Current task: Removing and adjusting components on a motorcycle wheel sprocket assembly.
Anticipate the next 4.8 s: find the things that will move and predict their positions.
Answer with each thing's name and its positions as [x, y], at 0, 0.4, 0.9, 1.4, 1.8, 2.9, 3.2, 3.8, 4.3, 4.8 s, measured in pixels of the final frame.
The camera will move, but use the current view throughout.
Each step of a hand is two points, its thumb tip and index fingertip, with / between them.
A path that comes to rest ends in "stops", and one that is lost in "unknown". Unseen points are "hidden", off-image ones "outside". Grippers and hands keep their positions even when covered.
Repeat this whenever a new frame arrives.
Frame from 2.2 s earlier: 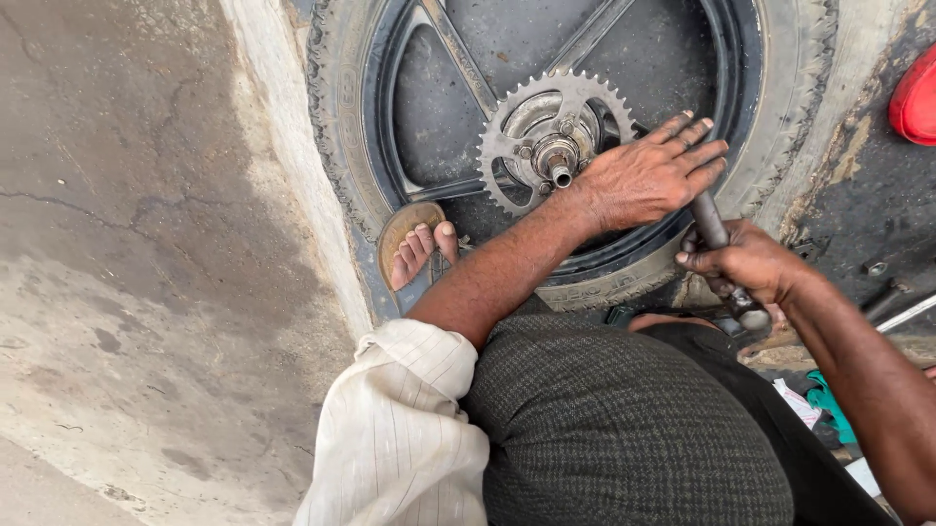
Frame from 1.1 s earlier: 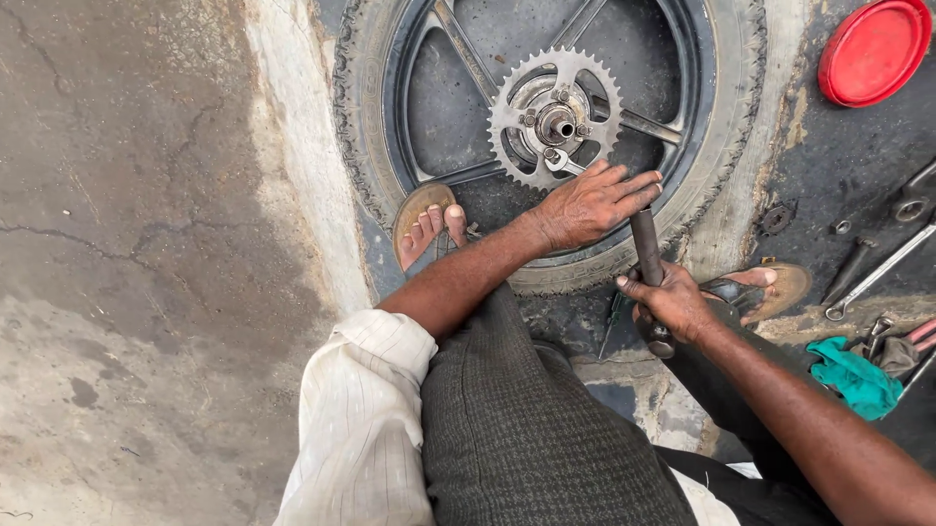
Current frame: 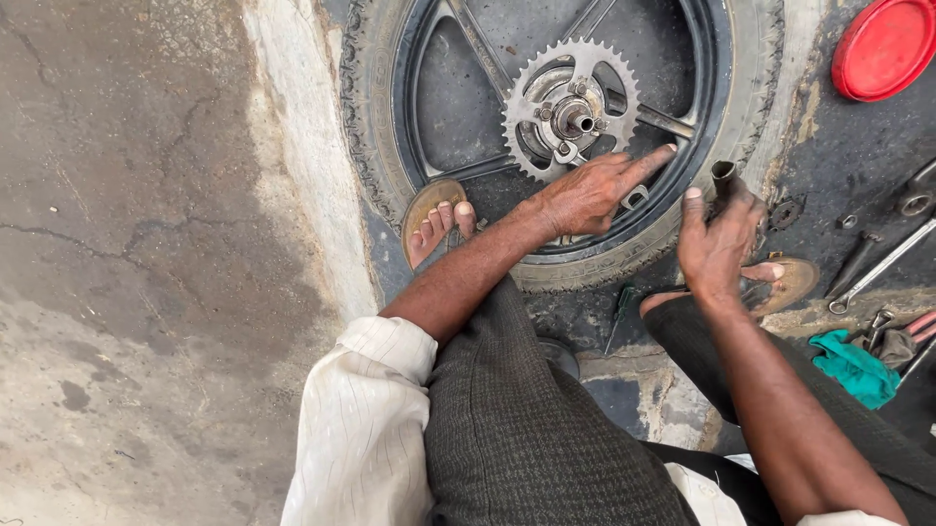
hammer with steel pipe handle: [727, 219] [762, 140] [762, 140] [762, 140] [762, 140] [762, 140] [762, 140] [736, 157] [715, 221] [611, 261]
short open-end spanner: [603, 174] [601, 177] [594, 175] [591, 174] [587, 177] [570, 189] [573, 169] [585, 185] [573, 178] [578, 179]
left hand: [604, 206]/[667, 148] [607, 202]/[655, 145] [520, 153]/[492, 108] [525, 151]/[499, 112] [525, 158]/[490, 118] [539, 156]/[482, 128] [545, 198]/[568, 160] [563, 181]/[577, 158] [556, 182]/[566, 155] [556, 180]/[564, 154]
right hand: [690, 191]/[731, 177] [608, 197]/[619, 176] [604, 184]/[602, 191] [600, 178]/[593, 197] [593, 183]/[589, 202] [563, 180]/[564, 194] [563, 170]/[565, 187] [718, 173]/[724, 171] [689, 243]/[704, 251] [599, 295]/[605, 288]

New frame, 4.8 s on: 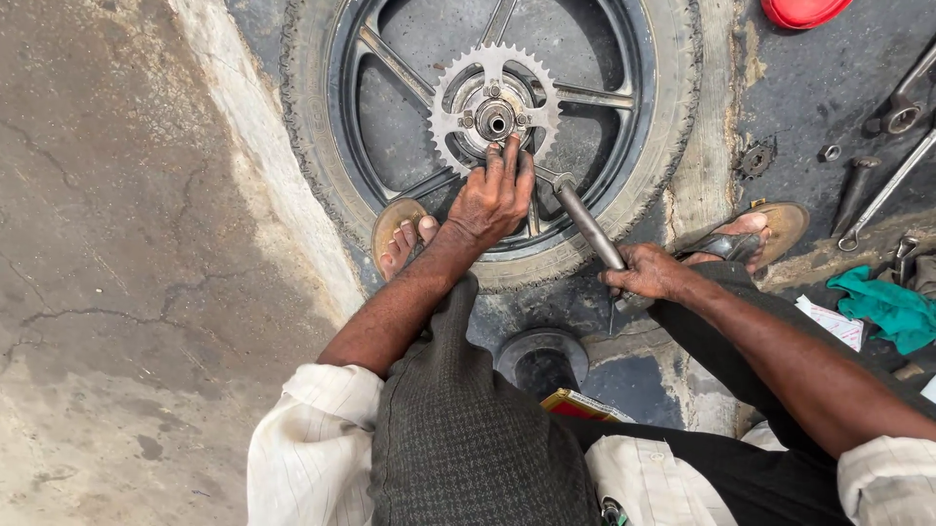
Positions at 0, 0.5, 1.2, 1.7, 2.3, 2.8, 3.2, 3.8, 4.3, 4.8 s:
hammer with steel pipe handle: [600, 244] [520, 281] [590, 242] [553, 212] [645, 177] [675, 137] [652, 116] [619, 109] [594, 52] [592, 53]
short open-end spanner: [538, 171] [508, 190] [518, 198] [525, 203] [610, 174] [627, 136] [599, 116] [569, 122] [560, 93] [556, 94]
left hand: [517, 177]/[518, 150] [512, 189]/[518, 157] [505, 188]/[513, 151] [483, 148]/[482, 101] [515, 126]/[505, 104] [511, 79]/[482, 93] [502, 88]/[476, 102] [505, 134]/[476, 78] stops
right hand: [600, 279]/[608, 271] [510, 317]/[512, 312] [569, 267]/[574, 256] [525, 217]/[530, 224] [607, 185]/[613, 195] [624, 150]/[627, 159] [597, 131]/[599, 143] [583, 132]/[595, 148] [574, 91]/[603, 79] [571, 91]/[600, 78]

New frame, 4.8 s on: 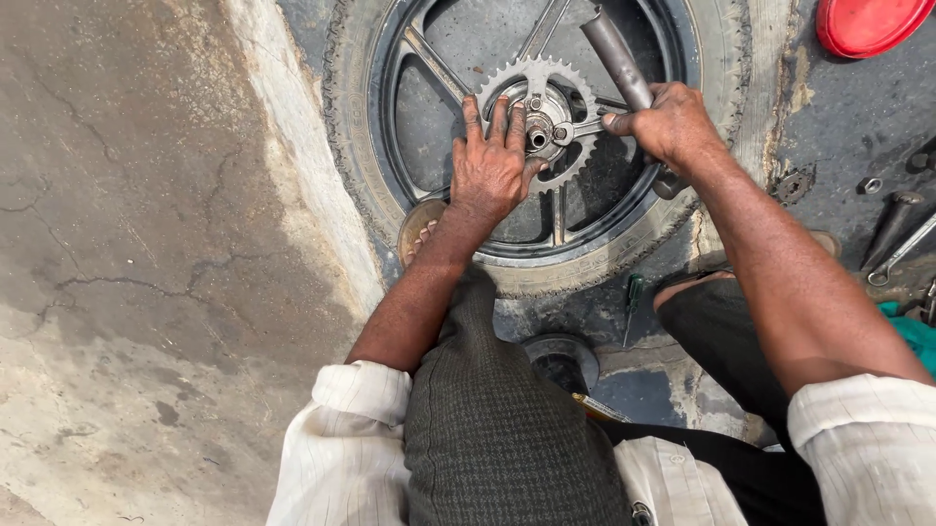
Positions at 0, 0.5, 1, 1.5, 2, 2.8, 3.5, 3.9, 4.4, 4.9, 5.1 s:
hammer with steel pipe handle: [638, 96] [643, 122] [636, 134] [631, 89] [601, 68] [628, 127] [651, 98] [657, 100] [622, 65] [597, 74] [611, 69]
short open-end spanner: [597, 126] [599, 140] [600, 139] [592, 120] [578, 117] [594, 132] [613, 122] [610, 129] [596, 109] [598, 102] [598, 99]
left hand: [544, 165]/[520, 109] [545, 151]/[544, 107] [552, 141]/[554, 122] [557, 145]/[566, 112] [569, 152]/[560, 129] [562, 152]/[549, 129] [568, 158]/[565, 124] [566, 153]/[568, 107] [564, 153]/[567, 107] [586, 131]/[577, 86] [587, 128]/[579, 89]
right hand: [612, 126]/[644, 113] [605, 139]/[622, 137] [602, 145]/[622, 127] [603, 113]/[623, 87] [587, 104]/[599, 58] [597, 135]/[618, 126] [619, 117]/[636, 98] [618, 122]/[634, 105] [599, 97]/[616, 56] [602, 102]/[594, 63] [621, 97]/[609, 52]

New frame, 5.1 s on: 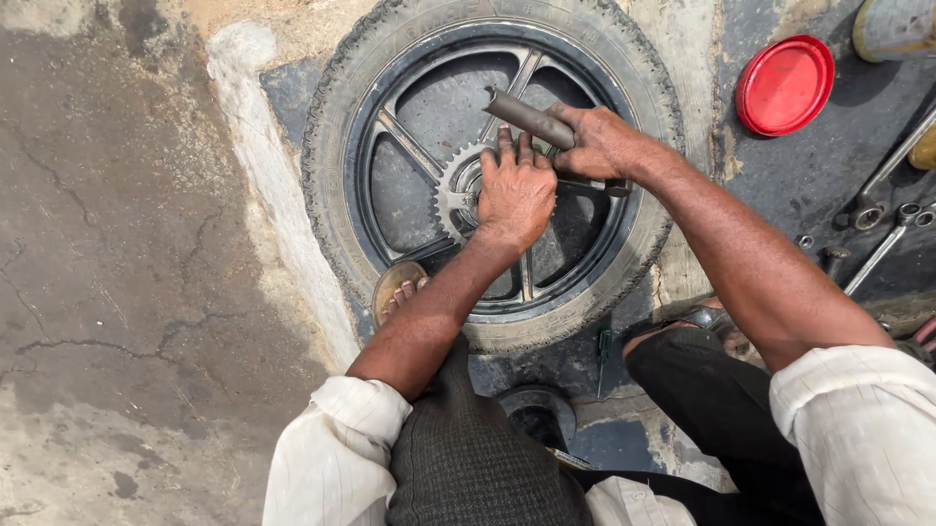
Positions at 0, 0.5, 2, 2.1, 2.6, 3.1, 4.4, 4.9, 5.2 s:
hammer with steel pipe handle: [560, 136] [678, 138] [680, 129] [677, 124] [670, 157] [675, 180] [667, 187] [659, 235] [633, 266]
short open-end spanner: [551, 161] [551, 155] [572, 171] [570, 172] [565, 178] [579, 173] [568, 178] [578, 189] [581, 199]
left hand: [542, 186]/[533, 153] [532, 166]/[543, 138] [567, 187]/[560, 169] [568, 188]/[561, 169] [568, 191]/[563, 169] [560, 173]/[578, 162] [566, 191]/[587, 164] [567, 194]/[609, 158] [567, 205]/[630, 144]
right hand: [569, 160]/[558, 121] [658, 166]/[672, 135] [722, 150]/[720, 138] [720, 147]/[720, 135] [682, 187]/[691, 180] [666, 211]/[674, 208] [652, 216]/[682, 218] [633, 256]/[653, 263] [605, 280]/[624, 291]

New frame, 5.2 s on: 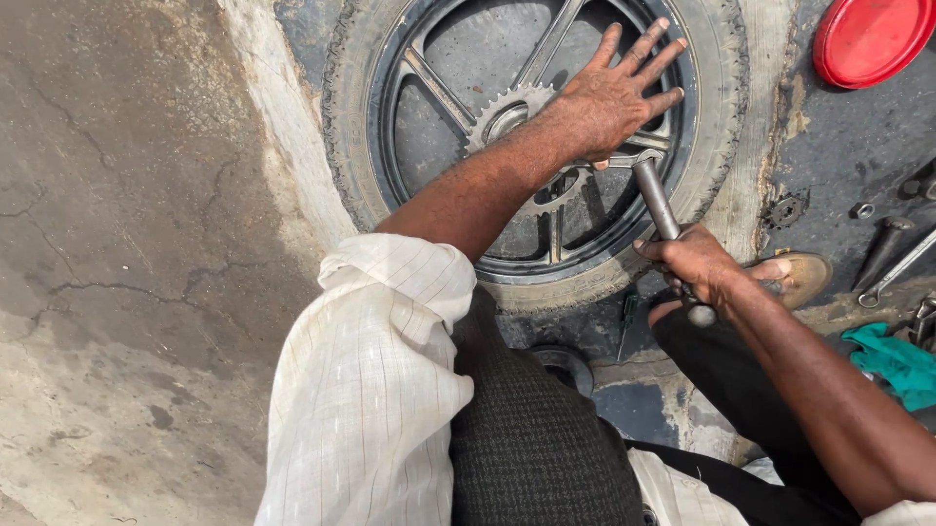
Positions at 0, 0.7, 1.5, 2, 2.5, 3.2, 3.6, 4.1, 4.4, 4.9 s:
hammer with steel pipe handle: [670, 237] [630, 272] [707, 199] [727, 175] [743, 147] [731, 180] [743, 192] [735, 188] [727, 204] [696, 239]
short open-end spanner: [616, 161] [611, 180] [589, 155] [590, 151] [593, 147] [596, 151] [596, 157] [595, 159] [597, 167] [601, 179]
left hand: [599, 168]/[677, 96] [647, 137]/[710, 112] [597, 163]/[604, 136] [600, 157]/[602, 135] [583, 136]/[628, 85] [585, 149]/[634, 109] [688, 123]/[661, 81] [682, 114]/[664, 117] [684, 132]/[667, 131] [680, 173]/[661, 163]
right hand: [637, 251]/[657, 264] [596, 266]/[611, 284] [662, 221]/[697, 230] [682, 199]/[725, 196] [710, 173]/[766, 174] [685, 205]/[730, 203] [689, 213]/[737, 217] [683, 207]/[725, 214] [679, 218]/[713, 224] [658, 249]/[678, 259]

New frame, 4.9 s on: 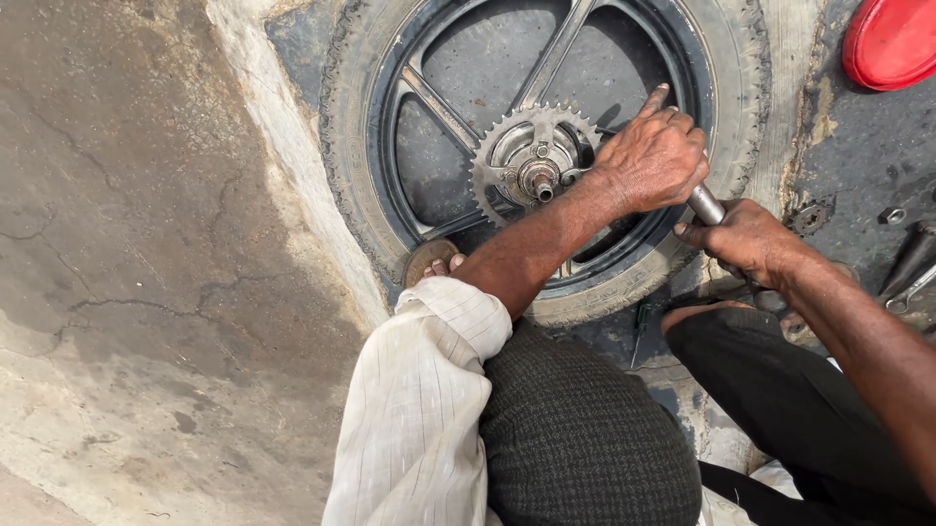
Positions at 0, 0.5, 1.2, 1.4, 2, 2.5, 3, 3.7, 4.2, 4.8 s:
hammer with steel pipe handle: [720, 224] [700, 255] [667, 278] [662, 280] [707, 229] [675, 83] [714, 9] [707, 18] [700, 9] [670, 6]
short open-end spanner: [617, 168] [620, 178] [616, 185] [618, 184] [621, 134] [528, 91] [512, 91] [523, 105] [535, 109] [534, 116]
left hand: [702, 157]/[680, 147] [697, 188]/[675, 176] [679, 217]/[665, 199] [678, 216]/[662, 201] [686, 175]/[697, 106] [549, 89]/outside [519, 55]/outside [531, 79]/[513, 6] [538, 113]/[551, 66] [542, 110]/[548, 82]
right hand: [680, 237]/[701, 245] [659, 256]/[675, 268] [630, 270]/[642, 280] [625, 270]/[638, 284] [661, 232]/[686, 244] [630, 124]/[671, 93] [667, 54]/[727, 22] [660, 61]/outside [682, 70]/[729, 10] [696, 60]/[727, 13]

